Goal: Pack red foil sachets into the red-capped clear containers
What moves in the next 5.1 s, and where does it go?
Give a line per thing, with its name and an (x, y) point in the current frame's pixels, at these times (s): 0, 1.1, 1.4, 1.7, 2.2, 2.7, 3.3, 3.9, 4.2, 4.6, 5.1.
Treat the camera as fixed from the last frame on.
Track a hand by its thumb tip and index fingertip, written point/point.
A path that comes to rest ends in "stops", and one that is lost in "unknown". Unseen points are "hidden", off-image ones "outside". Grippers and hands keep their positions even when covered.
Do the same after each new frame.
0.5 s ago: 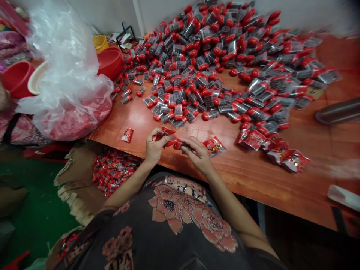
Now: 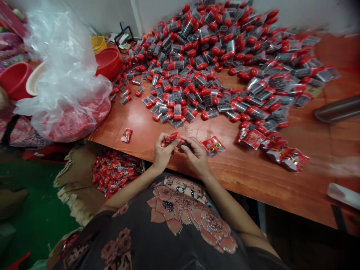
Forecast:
red-capped clear container: (181, 146) (188, 153) (191, 153) (190, 147) (191, 139) (188, 143) (192, 142) (193, 144) (196, 150) (197, 153) (193, 145)
red foil sachet: (173, 138) (176, 137) (176, 139) (175, 137) (175, 137) (176, 136) (176, 135) (183, 135) (185, 138) (187, 143) (183, 140)
bunch of red foil sachets: (165, 143) (164, 144) (167, 150) (167, 149) (168, 148) (168, 149) (169, 144) (175, 150) (178, 159) (178, 162) (172, 145)
left hand: (178, 138)/(172, 139) (173, 136)/(170, 133) (174, 135)/(173, 138) (174, 134)/(173, 136) (174, 132)/(173, 134) (176, 132)/(172, 135) (186, 141)/(181, 139) (185, 142)/(185, 141) (190, 153)/(187, 149) (192, 158)/(188, 153) (187, 143)/(184, 137)
right hand: (182, 146)/(179, 137) (183, 140)/(181, 142) (185, 140)/(181, 143) (193, 138)/(184, 141) (191, 143)/(192, 133) (188, 146)/(191, 139) (191, 146)/(193, 138) (195, 148)/(198, 140) (197, 155)/(201, 145) (199, 156)/(201, 147) (191, 150)/(195, 142)

